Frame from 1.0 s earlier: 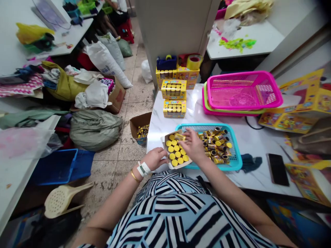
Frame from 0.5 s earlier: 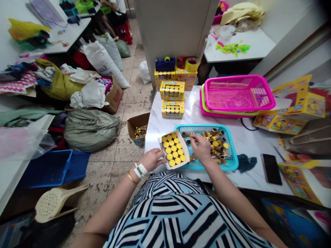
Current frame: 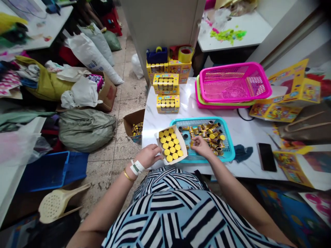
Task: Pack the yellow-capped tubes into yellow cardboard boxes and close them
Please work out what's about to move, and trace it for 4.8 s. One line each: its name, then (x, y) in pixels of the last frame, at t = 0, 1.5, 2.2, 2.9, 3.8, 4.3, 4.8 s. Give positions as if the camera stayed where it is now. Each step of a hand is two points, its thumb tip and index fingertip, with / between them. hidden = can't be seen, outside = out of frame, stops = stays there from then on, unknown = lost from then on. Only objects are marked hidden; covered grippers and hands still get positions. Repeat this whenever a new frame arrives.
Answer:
open yellow cardboard box of tubes: (171, 145) (170, 145) (171, 147) (171, 147) (165, 145) stops
yellow-capped gold tube: (194, 143) (179, 147) hidden hidden hidden hidden hidden
yellow-capped gold tube: hidden (192, 137) (176, 141) hidden hidden hidden hidden
left hand: (163, 156)/(161, 154) (161, 157)/(158, 155) (164, 158)/(161, 157) (163, 159)/(160, 158) (156, 158)/(154, 157) stops
right hand: (191, 146)/(191, 141) (190, 142)/(189, 132) (176, 147)/(176, 145) (179, 147)/(175, 141) (187, 143)/(188, 141) (187, 138)/(186, 133) (190, 150)/(190, 145)

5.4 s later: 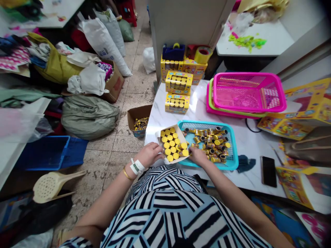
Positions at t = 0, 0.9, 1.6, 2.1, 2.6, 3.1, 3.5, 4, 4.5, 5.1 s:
yellow-capped gold tube: hidden (196, 136) (193, 135) (182, 130) hidden hidden hidden hidden hidden hidden
yellow-capped gold tube: hidden hidden hidden hidden hidden (189, 139) (189, 128) (179, 132) hidden hidden
right hand: (189, 155)/(189, 153) (194, 141)/(198, 133) (188, 128)/(188, 129) (176, 132)/(182, 125) (197, 136)/(197, 134) (191, 140)/(192, 138) (191, 131)/(193, 122) (177, 133)/(180, 130) (189, 142)/(190, 141) (196, 149)/(194, 147)

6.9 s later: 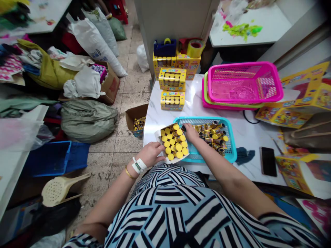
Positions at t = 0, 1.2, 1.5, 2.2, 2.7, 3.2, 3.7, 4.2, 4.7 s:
right hand: (186, 131)/(183, 126) (191, 148)/(190, 145) (194, 144)/(200, 145) (176, 138)/(175, 133) (176, 136)/(170, 127) (172, 141)/(168, 133) (170, 137)/(167, 129) (190, 138)/(191, 137) (189, 131)/(188, 130)

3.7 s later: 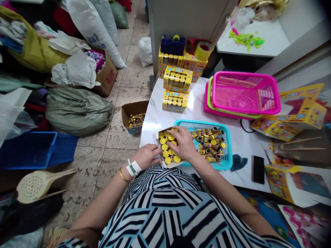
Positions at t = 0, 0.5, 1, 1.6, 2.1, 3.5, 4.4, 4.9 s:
right hand: (172, 140)/(170, 131) (189, 142)/(189, 141) (189, 134)/(188, 133) (169, 137)/(166, 131) (161, 141)/(160, 137) (190, 136)/(191, 135) (199, 140)/(197, 139) (196, 133)/(197, 136)

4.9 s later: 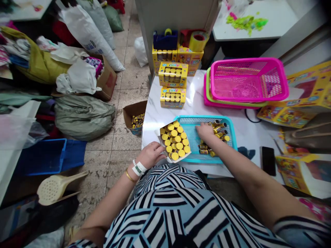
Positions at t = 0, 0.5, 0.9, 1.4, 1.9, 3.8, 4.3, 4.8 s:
yellow-capped gold tube: hidden (186, 145) (175, 142) (169, 140) hidden hidden hidden hidden
right hand: (197, 128)/(198, 131) (178, 149)/(179, 140) (173, 147)/(173, 137) (171, 142)/(168, 136) (166, 148)/(168, 147) unknown

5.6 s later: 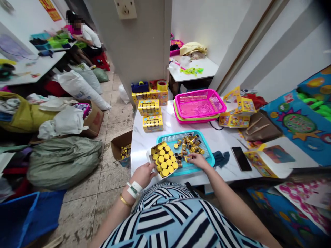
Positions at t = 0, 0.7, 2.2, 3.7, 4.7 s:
right hand: (189, 161)/(189, 157) (190, 162)/(189, 158) (178, 145)/(178, 146) (173, 162)/(174, 158) (159, 152)/(158, 142)

